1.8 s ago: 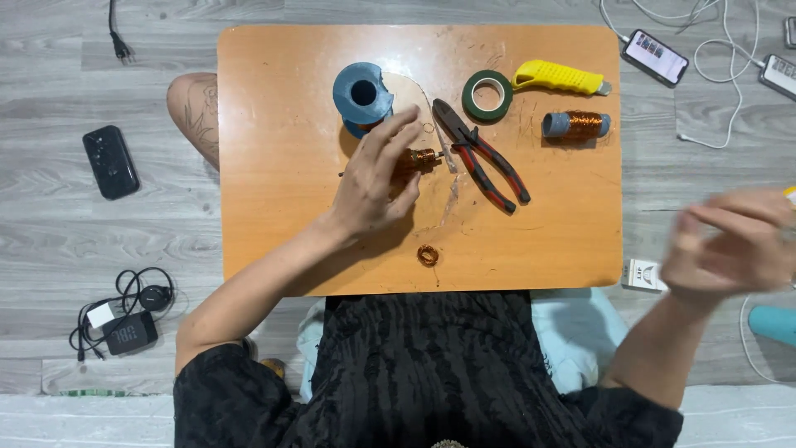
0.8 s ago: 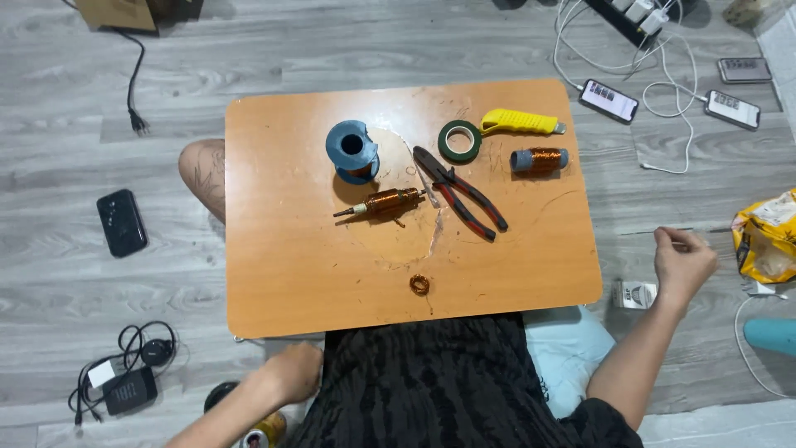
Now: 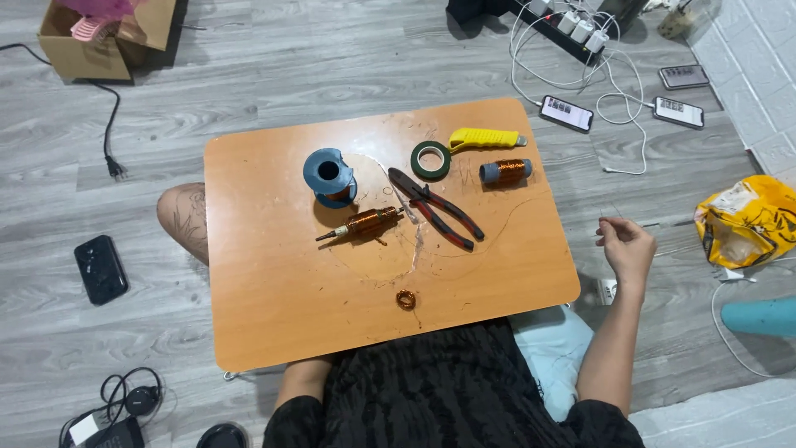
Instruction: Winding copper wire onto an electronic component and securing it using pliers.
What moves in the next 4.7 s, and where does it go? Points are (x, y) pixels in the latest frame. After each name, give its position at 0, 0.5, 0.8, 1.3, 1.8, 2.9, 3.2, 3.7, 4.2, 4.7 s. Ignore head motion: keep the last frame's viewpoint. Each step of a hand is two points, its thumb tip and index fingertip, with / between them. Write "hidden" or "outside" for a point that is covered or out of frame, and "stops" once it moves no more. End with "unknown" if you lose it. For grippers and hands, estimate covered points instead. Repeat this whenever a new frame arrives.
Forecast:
copper-wound armature with metal shaft: (368, 221) (368, 221) (368, 221) (368, 221) (368, 221) (349, 202) (348, 201) (366, 228) (353, 212) (372, 231)
thin copper wire strand: (529, 202) (506, 195) (506, 195) hidden hidden (507, 222) (505, 232) hidden hidden hidden
left hand: (283, 423)/(279, 423) outside unknown
right hand: (606, 225)/(603, 219) (607, 223)/(611, 207) (661, 239)/(673, 201) (502, 180)/(483, 184) (387, 231)/(409, 212) (391, 223)/(383, 218) (394, 219)/(385, 219) (393, 205)/(390, 203) (391, 221)/(388, 222) (395, 213)/(392, 213)

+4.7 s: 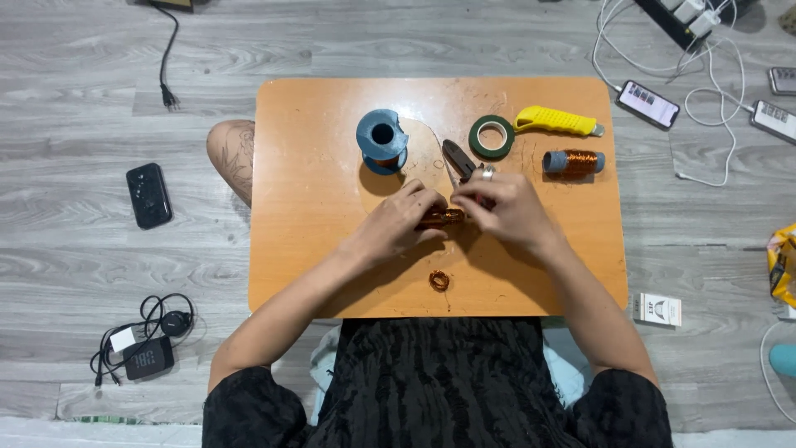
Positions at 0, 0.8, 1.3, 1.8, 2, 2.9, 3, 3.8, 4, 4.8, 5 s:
copper-wound armature with metal shaft: (434, 218) (433, 222) (416, 193) (430, 223) (424, 207) (424, 205) (424, 206) (449, 187) (454, 179) (448, 182) (444, 185)
thin copper wire strand: hidden hidden hidden hidden (567, 264) (548, 240) (550, 240) (577, 232) (578, 234) (570, 235) (569, 239)
left hand: (441, 233)/(440, 205) (447, 234)/(446, 213) (435, 203)/(424, 180) (448, 235)/(442, 217) (438, 214)/(431, 196) (438, 226)/(432, 194) (438, 226)/(436, 194) (432, 205)/(428, 166) (426, 197)/(425, 168) (431, 193)/(427, 173) (433, 198)/(427, 175)
right hand: (456, 201)/(454, 201) (460, 198)/(460, 197) (448, 205)/(445, 206) (458, 200)/(456, 200) (445, 206)/(445, 203) (452, 206)/(442, 206) (455, 207)/(443, 207) (490, 180)/(477, 171) (497, 173)/(483, 162) (491, 179)/(474, 168) (485, 182)/(473, 172)

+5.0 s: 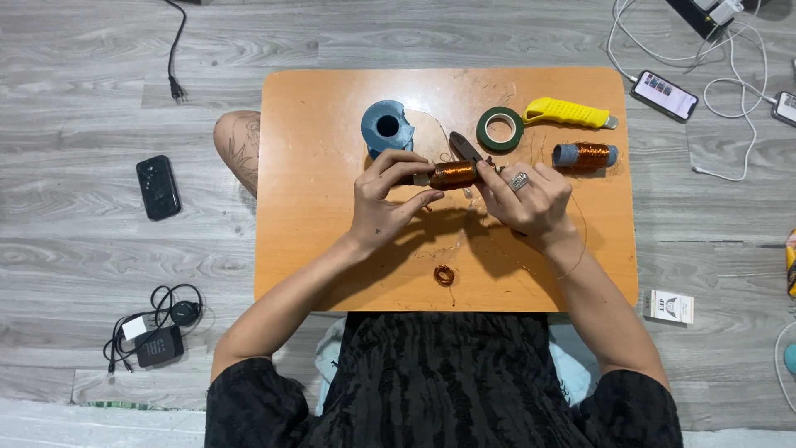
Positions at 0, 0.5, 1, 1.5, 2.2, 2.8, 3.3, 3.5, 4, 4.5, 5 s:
thin copper wire strand: (583, 230) (581, 231) (578, 234) (583, 229) (582, 232) (581, 236) (578, 233) (577, 232) (573, 244) (561, 265) (564, 269)
left hand: (441, 188)/(435, 164) (441, 187)/(442, 162) (440, 186)/(440, 157) (424, 181)/(439, 168) (427, 187)/(433, 177) (425, 187)/(436, 177) (430, 191)/(434, 175) (432, 191)/(433, 171) (437, 195)/(417, 146) (439, 190)/(416, 187) (439, 183)/(428, 179)
right hand: (495, 171)/(483, 161) (483, 176)/(477, 167) (481, 180)/(477, 170) (484, 176)/(483, 168) (479, 180)/(479, 172) (475, 182)/(477, 174) (474, 183)/(476, 175) (472, 187)/(474, 177) (463, 196)/(470, 183) (451, 199)/(465, 189) (452, 194)/(467, 183)

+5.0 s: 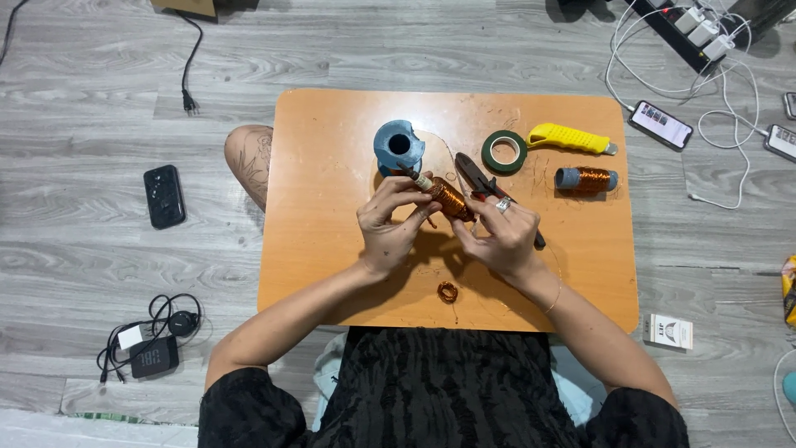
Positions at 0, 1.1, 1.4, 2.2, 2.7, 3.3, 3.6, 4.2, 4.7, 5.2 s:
copper-wound armature with metal shaft: (448, 199) (448, 202) (451, 205) (447, 207) (443, 213) (442, 221) (442, 223) (442, 224) (444, 221) (448, 209)
left hand: (441, 201)/(430, 197) (425, 196)/(418, 212) (439, 205)/(406, 176) (444, 215)/(428, 197) (445, 221)/(426, 215) (446, 231)/(424, 228) (447, 237)/(422, 232) (439, 229)/(419, 227) (441, 226)/(425, 192) (438, 214)/(432, 188)
right hand: (452, 212)/(466, 202) (452, 214)/(466, 205) (455, 213)/(467, 202) (448, 224)/(456, 217) (444, 237)/(454, 233) (443, 248)/(451, 239) (445, 250)/(454, 241) (442, 248)/(449, 237) (449, 233)/(456, 219) (455, 218)/(462, 203)

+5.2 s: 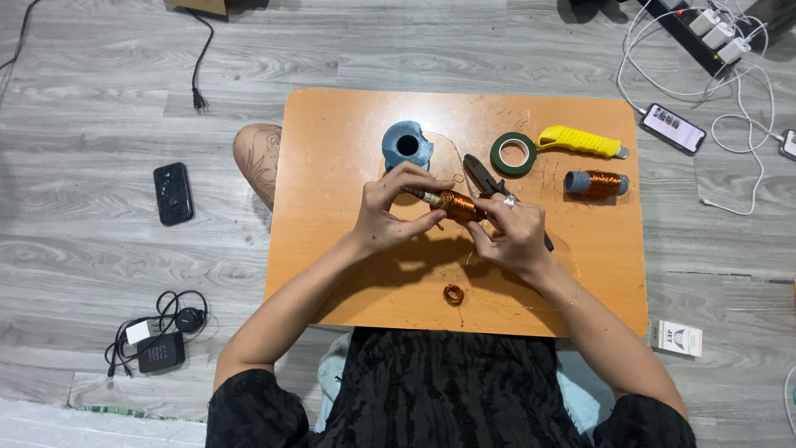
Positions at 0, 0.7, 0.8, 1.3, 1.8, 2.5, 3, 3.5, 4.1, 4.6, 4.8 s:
copper-wound armature with metal shaft: (458, 207) (462, 192) (461, 192) (454, 197) (453, 200) (454, 201) (453, 201) (438, 222) (442, 199) (445, 204) (452, 216)
thin copper wire strand: (577, 283) (589, 263) (589, 264) (584, 263) (586, 264) (586, 265) (587, 267) (586, 264) (572, 272) (564, 283) (565, 289)
left hand: (448, 212)/(442, 185) (444, 198)/(444, 177) (444, 199)/(445, 179) (434, 193)/(437, 183) (437, 197)/(439, 186) (437, 199)/(439, 186) (443, 207)/(446, 187) (436, 240)/(459, 196) (448, 216)/(453, 178) (453, 216)/(455, 182) (454, 228)/(465, 199)
right hand: (464, 216)/(472, 201) (482, 203)/(486, 188) (482, 203)/(486, 188) (477, 208)/(479, 191) (478, 209)/(478, 193) (477, 210)/(479, 195) (482, 209)/(478, 198) (475, 223)/(467, 211) (475, 202)/(470, 202) (475, 205)/(469, 205) (483, 196)/(478, 195)

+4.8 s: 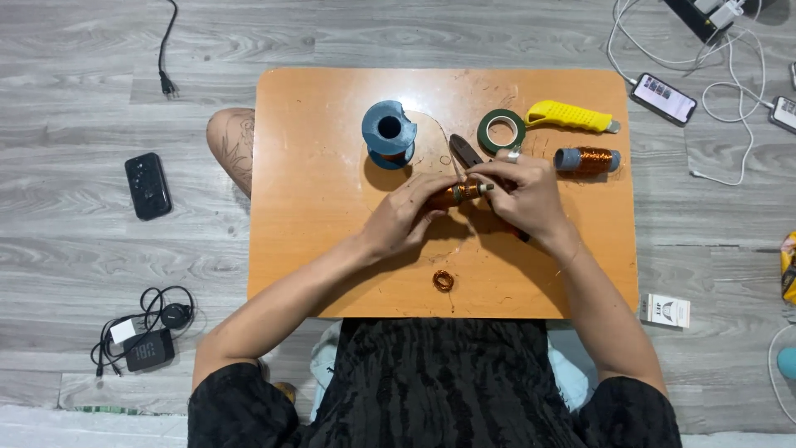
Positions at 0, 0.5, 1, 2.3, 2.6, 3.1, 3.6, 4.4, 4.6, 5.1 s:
copper-wound armature with metal shaft: (445, 197) (445, 183) (440, 174) (447, 192) (447, 193) (436, 185) (449, 194) (441, 186) (453, 196) (443, 186)
thin copper wire strand: (562, 269) (568, 251) hidden hidden hidden hidden hidden hidden hidden hidden
left hand: (448, 209)/(458, 178) (429, 200)/(449, 167) (433, 189)/(447, 158) (440, 198)/(451, 173) (443, 205)/(456, 171) (435, 194)/(439, 163) (444, 197)/(459, 188) (442, 194)/(457, 171) (450, 202)/(467, 185) (443, 197)/(461, 168)
right hand: (477, 174)/(471, 173) (466, 190)/(466, 189) (466, 192)/(458, 193) (479, 177)/(473, 175) (475, 172)/(476, 174) (472, 191)/(471, 194) (475, 174)/(478, 176) (474, 189)/(465, 188) (478, 171)/(474, 170) (467, 187)/(468, 187)

